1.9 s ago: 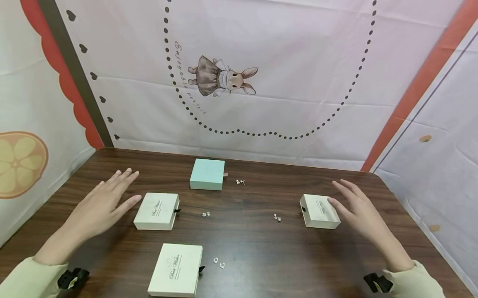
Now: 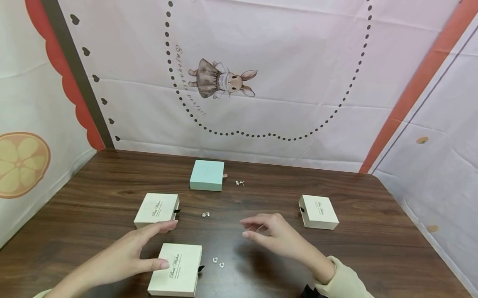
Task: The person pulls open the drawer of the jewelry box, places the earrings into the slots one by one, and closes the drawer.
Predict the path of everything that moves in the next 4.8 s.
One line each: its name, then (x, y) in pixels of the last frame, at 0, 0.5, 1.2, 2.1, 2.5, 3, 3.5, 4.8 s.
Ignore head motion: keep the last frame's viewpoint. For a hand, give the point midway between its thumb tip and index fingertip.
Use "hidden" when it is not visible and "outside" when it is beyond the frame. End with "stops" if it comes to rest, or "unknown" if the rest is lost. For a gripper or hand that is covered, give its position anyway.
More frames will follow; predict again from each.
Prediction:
left hand: (170, 244) (172, 256) (173, 266) stops
right hand: (238, 230) (219, 251) (202, 267) (197, 272) (199, 272) (201, 273) (206, 274) (211, 274)

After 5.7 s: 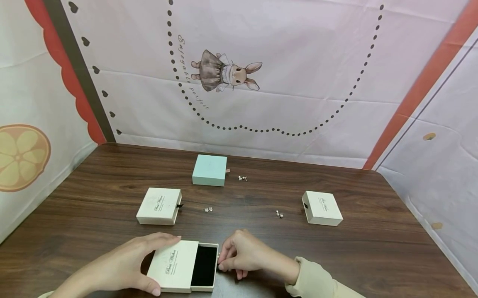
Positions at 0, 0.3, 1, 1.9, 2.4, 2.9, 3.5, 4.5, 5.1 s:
silver heart earring: hidden hidden (225, 260) (223, 259) (226, 253) (227, 253) (225, 249) (224, 244) (218, 242)
right hand: (217, 271) (217, 271) (222, 259) (221, 261) (224, 256) (225, 257) (222, 252) (216, 250) (211, 250)

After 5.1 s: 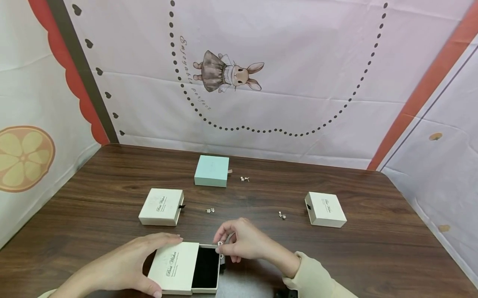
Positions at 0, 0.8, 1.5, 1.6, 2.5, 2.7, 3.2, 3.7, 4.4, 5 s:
silver heart earring: (220, 243) (208, 249) (209, 251) (208, 251) (207, 255) (209, 255) (208, 258) stops
right hand: (213, 252) (202, 255) (200, 258) (200, 258) (199, 263) (201, 263) (199, 264) (199, 265) (202, 262) (202, 263)

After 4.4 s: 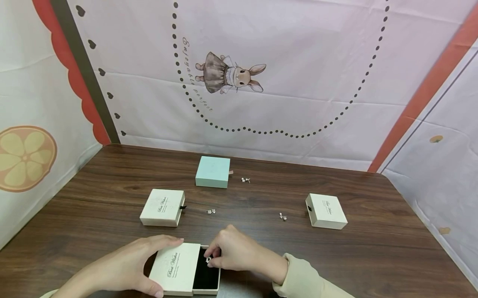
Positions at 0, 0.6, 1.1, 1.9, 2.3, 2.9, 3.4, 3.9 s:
right hand: (203, 263) (203, 263) (213, 249) (219, 252) (219, 256) stops

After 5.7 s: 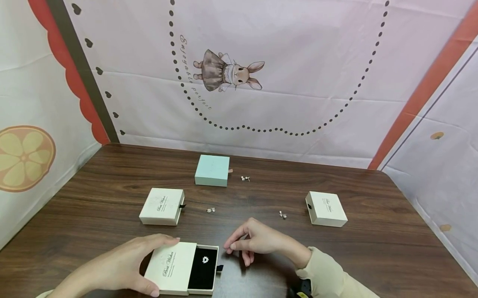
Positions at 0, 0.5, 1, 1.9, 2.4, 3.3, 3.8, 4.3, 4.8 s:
silver heart earring: (229, 248) (229, 250) (227, 254) (223, 255) (222, 252) (216, 254) (210, 256) (205, 263) (205, 268)
right hand: (224, 251) (226, 254) (224, 257) (218, 260) (213, 260) (205, 264) (202, 263) (200, 269) (199, 277)

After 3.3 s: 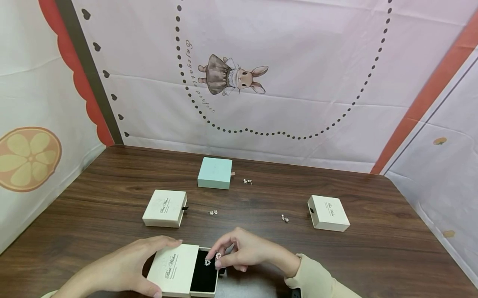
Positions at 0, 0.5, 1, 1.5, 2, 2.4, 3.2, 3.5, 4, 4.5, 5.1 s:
silver heart earring: (218, 256) (212, 258) (208, 264) (208, 270) (206, 275) (204, 276) (203, 279) stops
right hand: (208, 266) (204, 265) (203, 271) (202, 279) (201, 283) (198, 284) (197, 284) (196, 284) (203, 273) (217, 263) (219, 265)

